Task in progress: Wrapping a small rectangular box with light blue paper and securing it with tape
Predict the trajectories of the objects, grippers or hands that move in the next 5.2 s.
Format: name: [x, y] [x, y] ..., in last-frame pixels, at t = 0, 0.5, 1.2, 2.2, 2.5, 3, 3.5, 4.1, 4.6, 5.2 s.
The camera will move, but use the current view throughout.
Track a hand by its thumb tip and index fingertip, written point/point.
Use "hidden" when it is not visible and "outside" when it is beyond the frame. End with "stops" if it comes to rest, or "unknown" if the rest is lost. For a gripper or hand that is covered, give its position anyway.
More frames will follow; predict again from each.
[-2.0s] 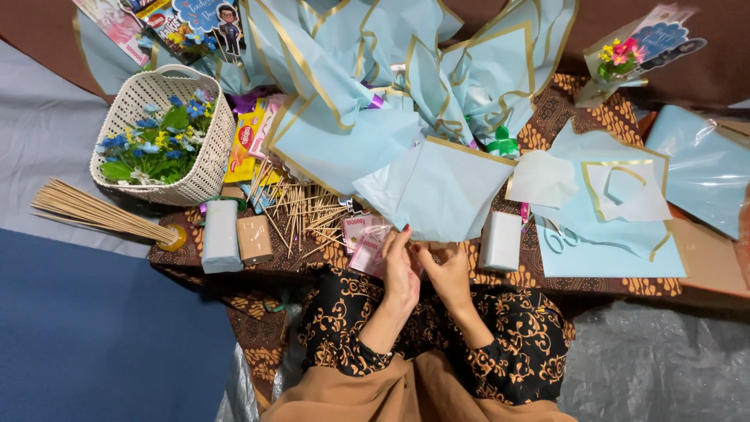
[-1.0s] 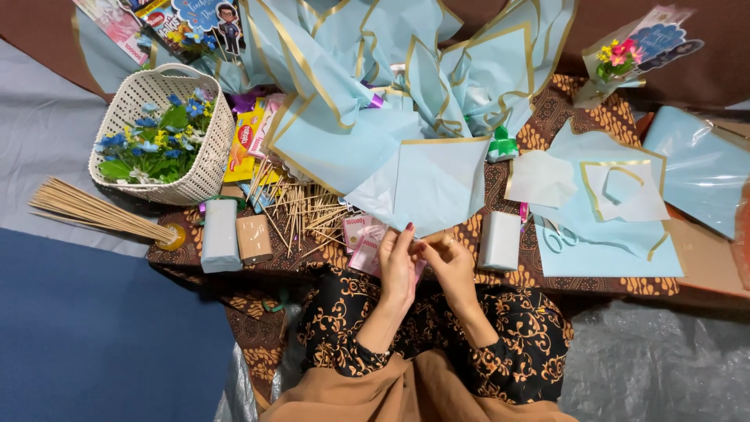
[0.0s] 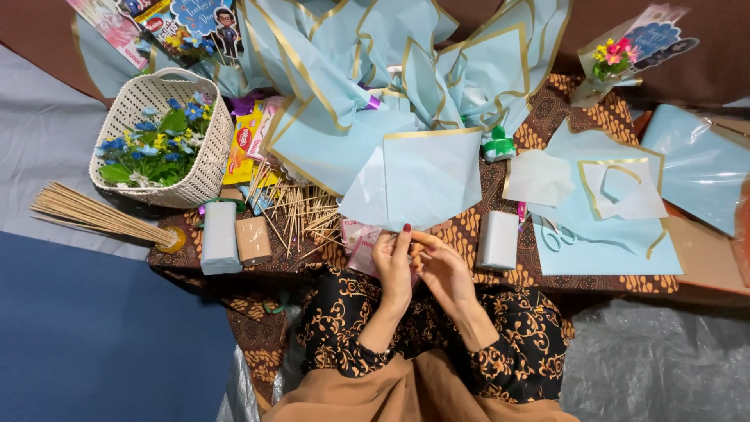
folded light blue paper with gold edge: [417, 178] [439, 194] [440, 189] [448, 190] [441, 191] [419, 201] [420, 197] [404, 192] [428, 175] [424, 172]
small pale blue wrapped box: [497, 240] [497, 240] [497, 240] [497, 240] [497, 240] [497, 240] [497, 240] [497, 240] [497, 240] [511, 245]
left hand: [407, 228]/[409, 237] [407, 234]/[407, 230] [413, 234]/[414, 241] [402, 235]/[408, 229] [440, 247]/[432, 234] [448, 245]/[434, 223] [443, 248]/[422, 226] [430, 244]/[421, 236] [443, 212]/[437, 226] [441, 213]/[435, 211]
right hand: [431, 251]/[413, 241] [458, 248]/[460, 231] [469, 232]/[464, 223] [466, 225]/[466, 228] [459, 226]/[460, 227] [447, 229]/[450, 233] [450, 233]/[450, 238] [462, 228]/[454, 228] [428, 242]/[435, 232] [464, 248]/[453, 242]

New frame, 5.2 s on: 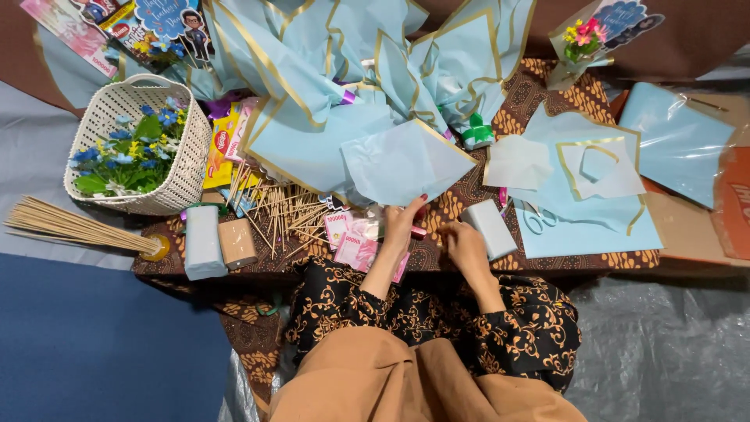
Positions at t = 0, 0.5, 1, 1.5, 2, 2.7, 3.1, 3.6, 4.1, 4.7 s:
left hand: [424, 204]/[419, 202] [419, 208]/[409, 195] [415, 209]/[410, 206] [416, 209]/[413, 211] [420, 205]/[418, 211] [426, 204]/[423, 220] [424, 205]/[423, 220] [425, 205]/[422, 211] [426, 208]/[421, 218] [431, 205]/[425, 221]
right hand: [448, 237]/[437, 232] [412, 221]/[416, 229] [419, 222]/[423, 228] [424, 224]/[425, 222] [428, 232]/[426, 228] [428, 245]/[430, 242] [424, 251]/[424, 248] [430, 248]/[431, 245] [448, 208]/[444, 201] [437, 206]/[434, 203]

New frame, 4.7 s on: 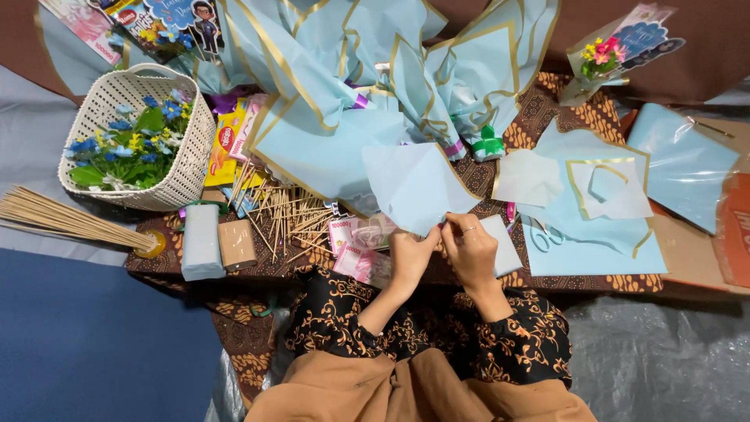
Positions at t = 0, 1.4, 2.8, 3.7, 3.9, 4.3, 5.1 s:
folded light blue paper with gold edge: [416, 188] [396, 192] [475, 178] [471, 181] [461, 177] [432, 170] [448, 173]
left hand: [443, 221]/[436, 237] [426, 217]/[408, 205] [429, 230]/[436, 216] [431, 221]/[426, 209] [427, 222]/[422, 216] [417, 215]/[413, 216] [433, 223]/[433, 229]
right hand: [449, 222]/[446, 219] [455, 237]/[443, 214] [501, 215]/[502, 213] [496, 215]/[497, 213] [494, 215]/[502, 208] [431, 239]/[453, 222] [442, 227]/[446, 227]

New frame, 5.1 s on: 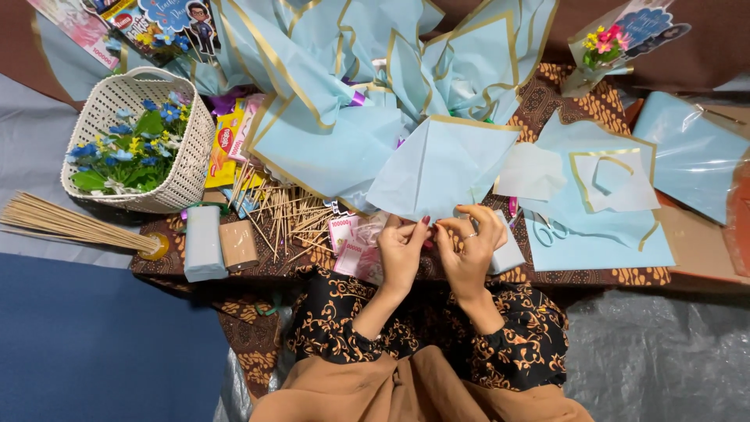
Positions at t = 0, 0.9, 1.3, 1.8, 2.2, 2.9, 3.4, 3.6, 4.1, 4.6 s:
folded light blue paper with gold edge: [442, 169] [429, 164] [416, 161] [412, 163] [415, 163] [434, 161] [444, 154] [449, 154] [429, 160] [420, 163]
red tape dispenser: [428, 240] [428, 240] [428, 240] [428, 240] [428, 240] [431, 223] [429, 224] hidden hidden hidden
left hand: [428, 220]/[429, 225] [420, 219]/[414, 215] [410, 212]/[405, 210] [403, 210]/[402, 206] [406, 208]/[403, 203] [424, 199]/[421, 192] [427, 201]/[422, 202] [429, 201]/[426, 203] [415, 202]/[414, 206] [410, 209]/[409, 208]
right hand: [437, 224]/[441, 224] [485, 218]/[495, 202] [467, 234]/[479, 212] [453, 260]/[444, 236] [442, 252]/[438, 239] [424, 233]/[425, 240] [430, 233]/[435, 223] [426, 235]/[426, 230] [422, 237]/[423, 233] [424, 236]/[429, 239]

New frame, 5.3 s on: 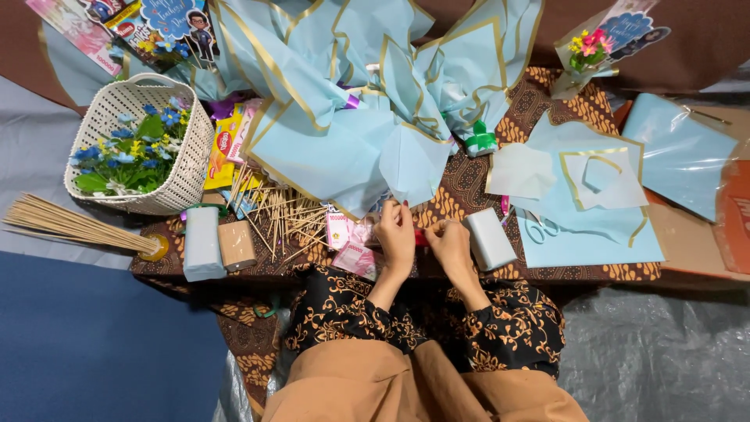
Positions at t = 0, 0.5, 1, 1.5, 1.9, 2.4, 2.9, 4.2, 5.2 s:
folded light blue paper with gold edge: [414, 164] [413, 164] [414, 166] [413, 165] [409, 164] [419, 180] [426, 174] [430, 172] [389, 160]
small pale blue wrapped box: [490, 239] [490, 239] [490, 239] [490, 239] [490, 239] [490, 239] [490, 239] [490, 239] [480, 215]
red tape dispenser: [420, 237] [421, 238] [422, 238] [421, 239] [421, 238] [401, 228] stops
left hand: [405, 209]/[404, 209] [404, 210]/[404, 212] [405, 212]/[406, 215] [404, 213]/[405, 213] [401, 209]/[401, 206] [407, 220]/[408, 210] [409, 224]/[412, 214] [410, 209]/[416, 215] [378, 208]/[372, 198]
right hand: [426, 231]/[428, 236] [430, 235]/[430, 233] [436, 242]/[444, 230] [432, 241]/[438, 232] [440, 240]/[444, 230] [428, 219]/[439, 200] [422, 215]/[432, 197] [430, 205]/[465, 180] [493, 214]/[483, 205]

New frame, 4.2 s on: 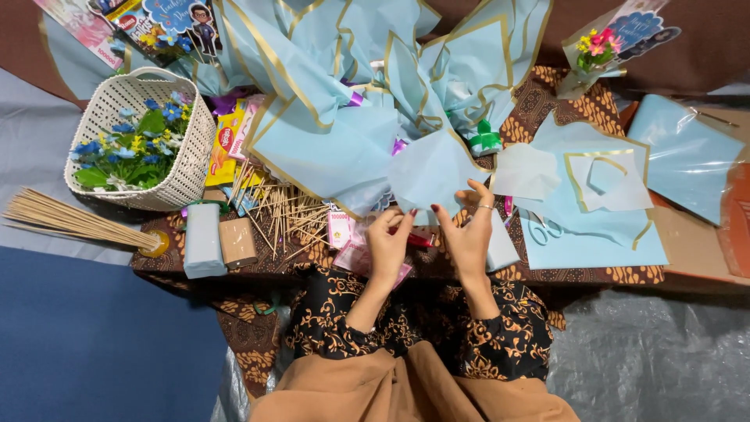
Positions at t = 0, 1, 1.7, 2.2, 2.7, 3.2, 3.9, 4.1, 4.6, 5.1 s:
folded light blue paper with gold edge: [434, 173] [392, 161] [395, 155] [402, 164] [413, 159] [418, 160] [417, 150] [438, 158] [476, 166] [470, 177]
small pale blue wrapped box: [502, 244] [485, 218] [467, 236] [442, 235] [438, 229] [436, 227] [430, 221] [440, 234] [459, 237] [459, 249]
left hand: [413, 211]/[419, 217] [380, 209]/[374, 198] [384, 209]/[384, 204] [388, 208]/[397, 233] [400, 215]/[410, 217] [402, 218]/[406, 213] [428, 238]/[401, 212] [438, 245]/[416, 209] [458, 248]/[449, 227] [446, 257]/[459, 240]
right hand: [434, 207]/[470, 182] [497, 216]/[486, 207] [474, 250]/[458, 207] [418, 260]/[460, 221] [414, 254]/[463, 222] [411, 251]/[462, 218] [428, 244]/[452, 215] [497, 218]/[476, 201] [491, 205]/[496, 202] [480, 199]/[488, 210]

